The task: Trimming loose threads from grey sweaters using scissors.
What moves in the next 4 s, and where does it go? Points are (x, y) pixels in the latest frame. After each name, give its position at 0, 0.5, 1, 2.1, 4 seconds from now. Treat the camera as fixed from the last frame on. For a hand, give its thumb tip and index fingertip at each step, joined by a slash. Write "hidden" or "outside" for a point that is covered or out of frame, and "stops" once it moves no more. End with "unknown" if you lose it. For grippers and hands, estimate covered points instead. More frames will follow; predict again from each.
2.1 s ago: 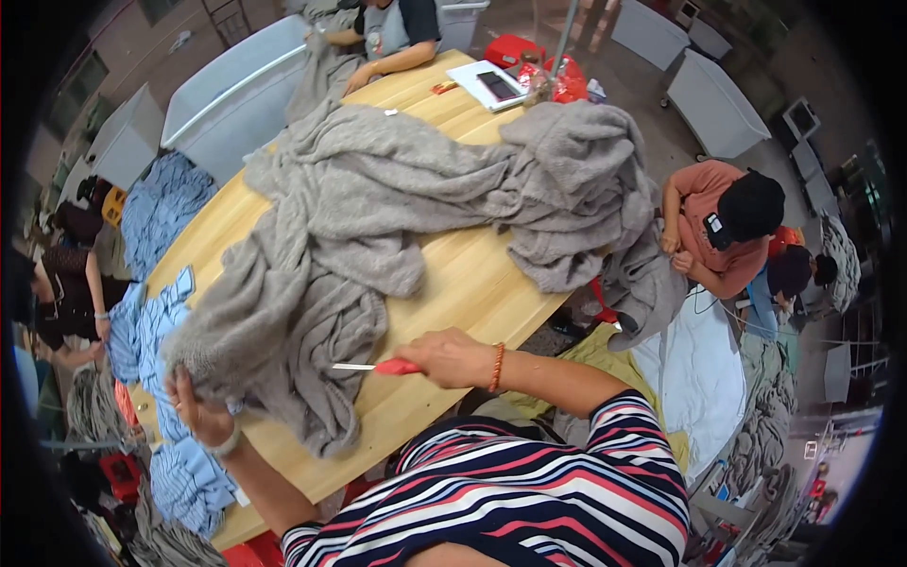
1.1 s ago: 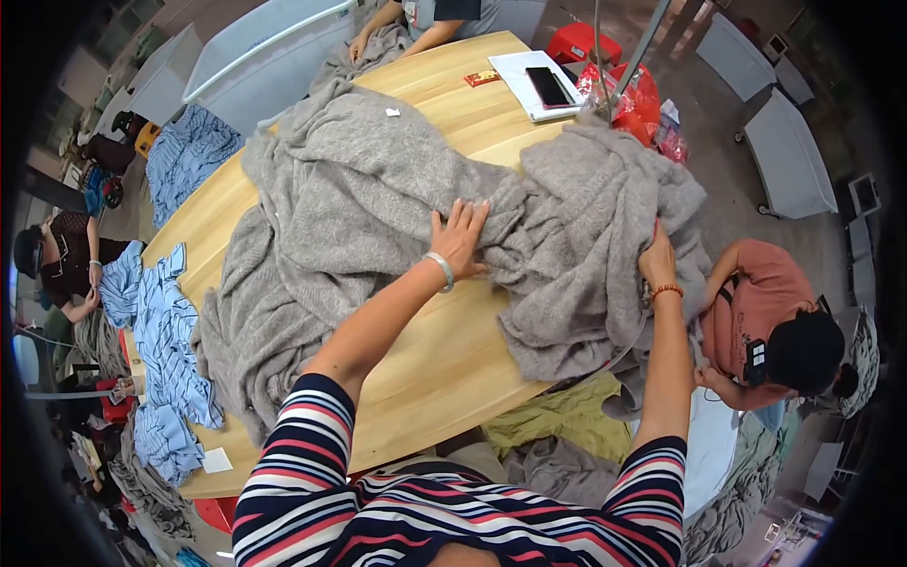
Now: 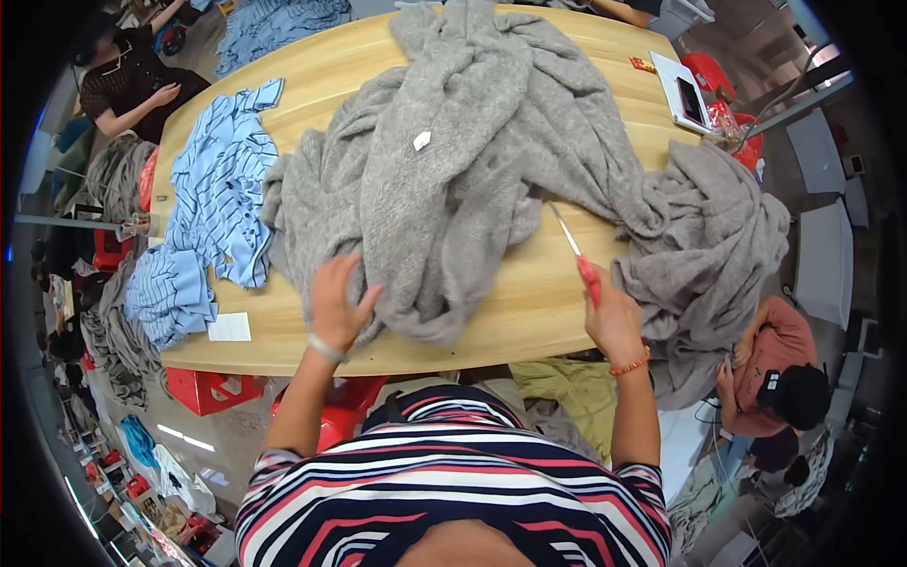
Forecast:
red-handled tool with long metal tip: (585, 272) (569, 321) (539, 329) (546, 357) (418, 125)
grey knit sweater: (432, 198) (434, 203) (430, 202) (436, 209) (467, 201)
left hand: (376, 289)/(360, 255) (505, 282)/(528, 261) (503, 286)/(512, 247) (488, 279)/(503, 252) (478, 367)/(481, 351)
right hand: (592, 292)/(594, 265) (572, 341)/(578, 315) (550, 352)/(553, 330) (550, 377)/(558, 354) (416, 164)/(442, 149)

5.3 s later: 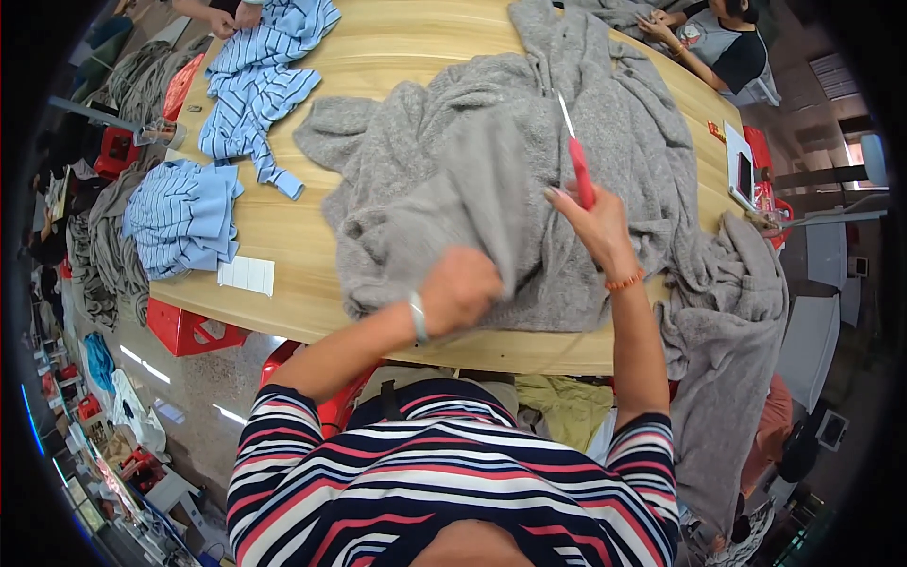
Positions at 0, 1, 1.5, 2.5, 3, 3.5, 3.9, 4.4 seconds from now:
red-handled tool with long metal tip: (578, 163) (723, 261) (748, 175) (674, 239) (552, 214) (686, 334) (588, 291) (715, 283)
grey knit sweater: (489, 220) (574, 248) (499, 222) (504, 243) (466, 276) (515, 316) (499, 319) (495, 260)
left hand: (478, 299)/(485, 286) (469, 329)/(486, 315) (360, 130)/(367, 132) (415, 278)/(402, 245) (457, 380)/(464, 356) (442, 350)/(443, 320) (432, 329)/(440, 305) (335, 155)/(352, 141)
right hand: (553, 194)/(569, 206) (699, 269)/(699, 276) (720, 188)/(717, 189) (649, 258)/(654, 255) (541, 254)/(560, 236) (661, 352)/(677, 344) (579, 323)/(590, 294) (676, 290)/(684, 277)

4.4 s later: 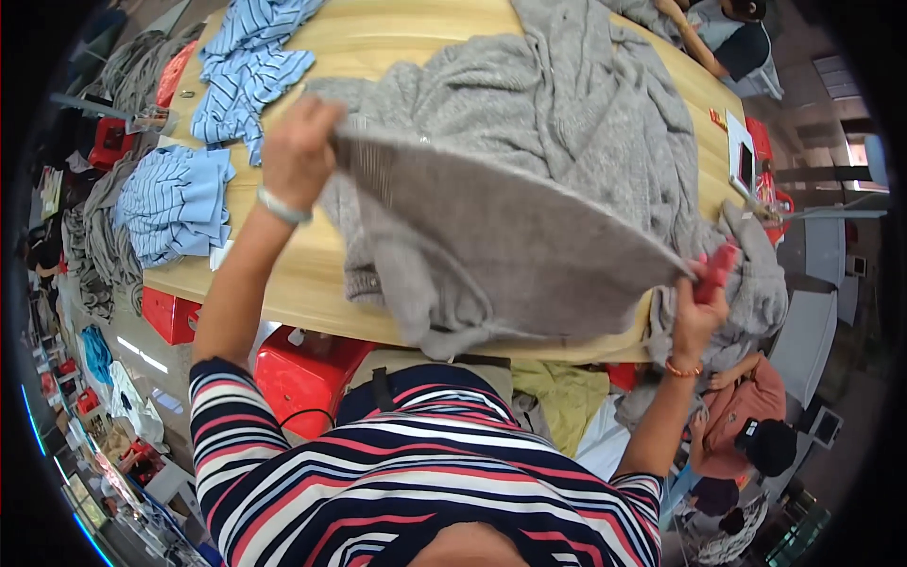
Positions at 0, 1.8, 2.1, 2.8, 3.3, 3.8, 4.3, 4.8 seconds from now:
red-handled tool with long metal tip: (716, 269) (486, 195) (508, 216) (506, 211) (517, 222) (487, 250) (484, 343) (652, 335)
grey knit sweater: (489, 241) (454, 234) (448, 234) (448, 229) (437, 219) (435, 223) (500, 228) (673, 289)
left hand: (323, 134)/(340, 119) (420, 162)/(401, 143) (398, 143)/(386, 132) (403, 156)/(409, 156) (412, 180)/(416, 144) (335, 169)/(320, 157) (391, 210)/(404, 179) (564, 360)/(585, 336)
right hand: (675, 275)/(683, 263) (495, 213)/(501, 192) (515, 237)/(516, 214) (514, 232)/(520, 210) (522, 247)/(530, 229) (496, 266)/(498, 245) (506, 352)/(502, 335) (693, 348)/(728, 349)

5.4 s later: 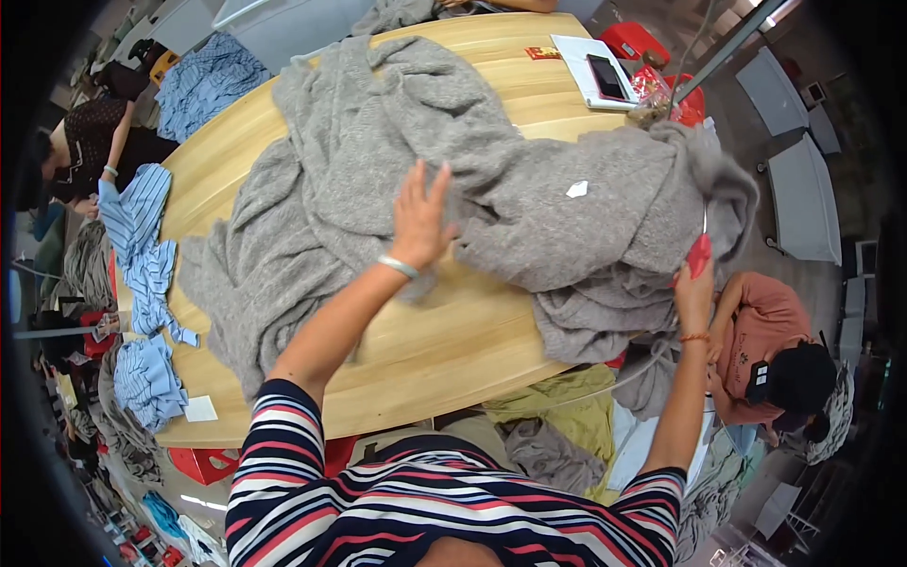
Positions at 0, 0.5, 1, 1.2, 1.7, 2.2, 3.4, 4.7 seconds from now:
red-handled tool with long metal tip: (699, 255) (668, 305) (608, 276) (605, 274) (610, 266) (470, 321) (419, 332) (440, 321)
grey knit sweater: (602, 206) (628, 213) (624, 234) stops
grey knit sweater: (376, 149) (376, 149) (376, 149) (406, 148) (305, 233) (256, 271) (306, 251) (318, 239)
left hand: (456, 223)/(450, 166) (582, 322)/(602, 298) (465, 199)/(482, 179) (436, 184)/(449, 173) (226, 340)/(210, 314) (308, 277)/(277, 242) (353, 294)/(357, 284) (394, 242)/(391, 243)
right hand: (688, 264)/(705, 244) (649, 312)/(664, 274) (604, 290)/(614, 257) (601, 289)/(610, 254) (602, 279)/(615, 247) (475, 334)/(471, 292) (427, 361)/(421, 321) (455, 345)/(452, 305)

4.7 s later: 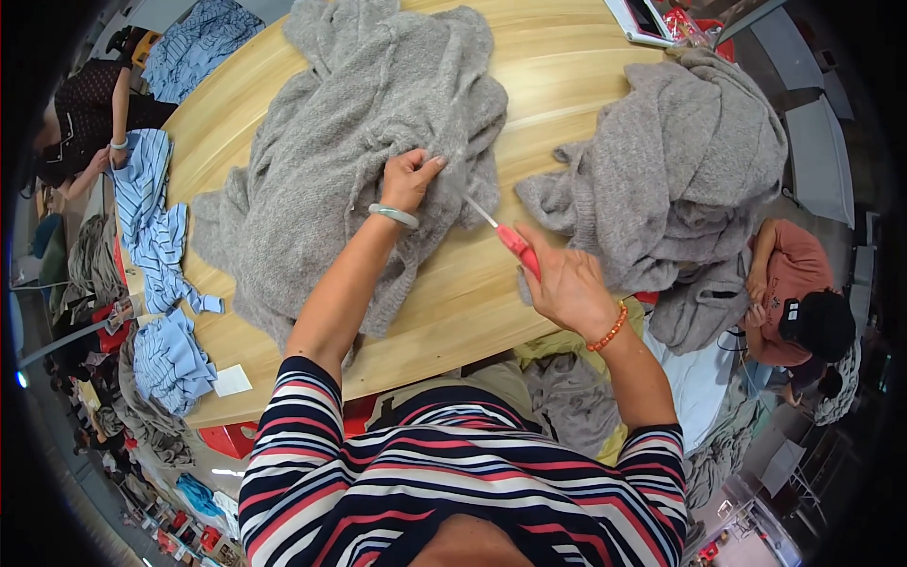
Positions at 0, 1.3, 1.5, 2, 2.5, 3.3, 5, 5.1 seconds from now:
red-handled tool with long metal tip: (514, 245) (535, 265) (529, 269) (510, 260) (404, 280) (312, 288) hidden hidden
grey knit sweater: (368, 163) (351, 171) (337, 188) (282, 262) (331, 201) (340, 198) (323, 231) (314, 292)
left hand: (444, 167)/(441, 169) (159, 263)/(156, 261) (356, 237)/(342, 211) (324, 464)/(344, 471) (214, 281)/(209, 259) (224, 252)/(219, 239) (286, 352)/(273, 327) (375, 503)/(379, 489)
right hand: (531, 270)/(526, 227) (540, 285)/(533, 246) (535, 286)/(527, 250) (493, 281)/(473, 246) (414, 295)/(388, 265) (330, 305)/(306, 275) (451, 348)/(438, 323) (474, 361)/(459, 336)

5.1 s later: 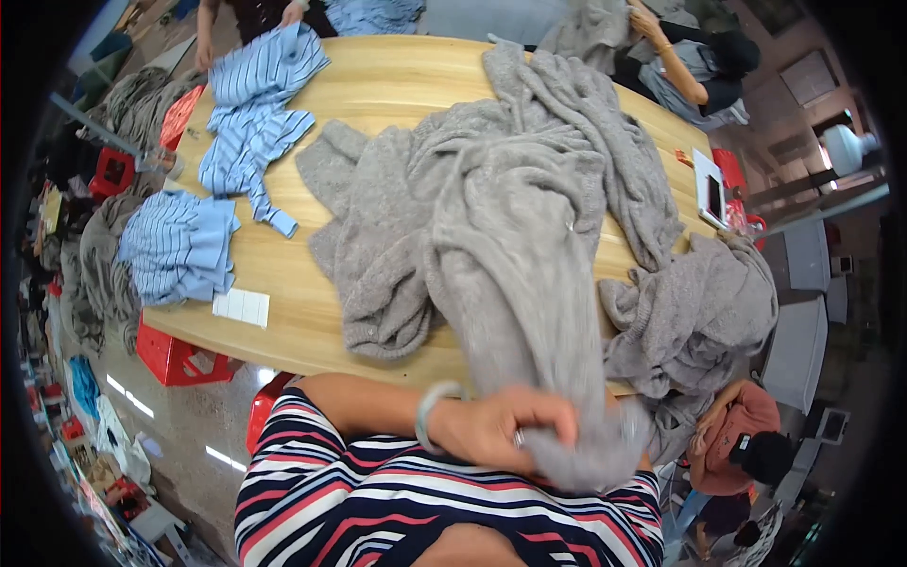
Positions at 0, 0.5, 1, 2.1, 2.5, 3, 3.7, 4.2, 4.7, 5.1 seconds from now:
red-handled tool with long metal tip: hidden hidden hidden (687, 368) (551, 343) (578, 257) (494, 346) (489, 356) (510, 350) (547, 339)
grey knit sweater: (517, 269) (684, 332) (705, 312) (686, 311) stops
grey knit sweater: (595, 128) (595, 128) (595, 128) (527, 179) (503, 204) (487, 208) (493, 205) (490, 209) (495, 215) (497, 203)
left hand: (525, 458)/(553, 436) (574, 464)/(585, 456) (657, 326)/(673, 305) (452, 201)/(461, 196) (453, 278)/(462, 258) (426, 313)/(443, 297) (446, 293)/(463, 274) (415, 284)/(434, 278) (409, 313)/(418, 307) (478, 252)/(479, 244)
right hand: (553, 384)/(544, 362) (718, 378)/(718, 349) (749, 345)/(744, 336) (682, 379)/(691, 352) (558, 357)/(557, 332) (589, 270)/(594, 259) (501, 367)/(502, 341) (499, 372)/(498, 347) (516, 367)/(519, 347) (549, 355)/(553, 336)

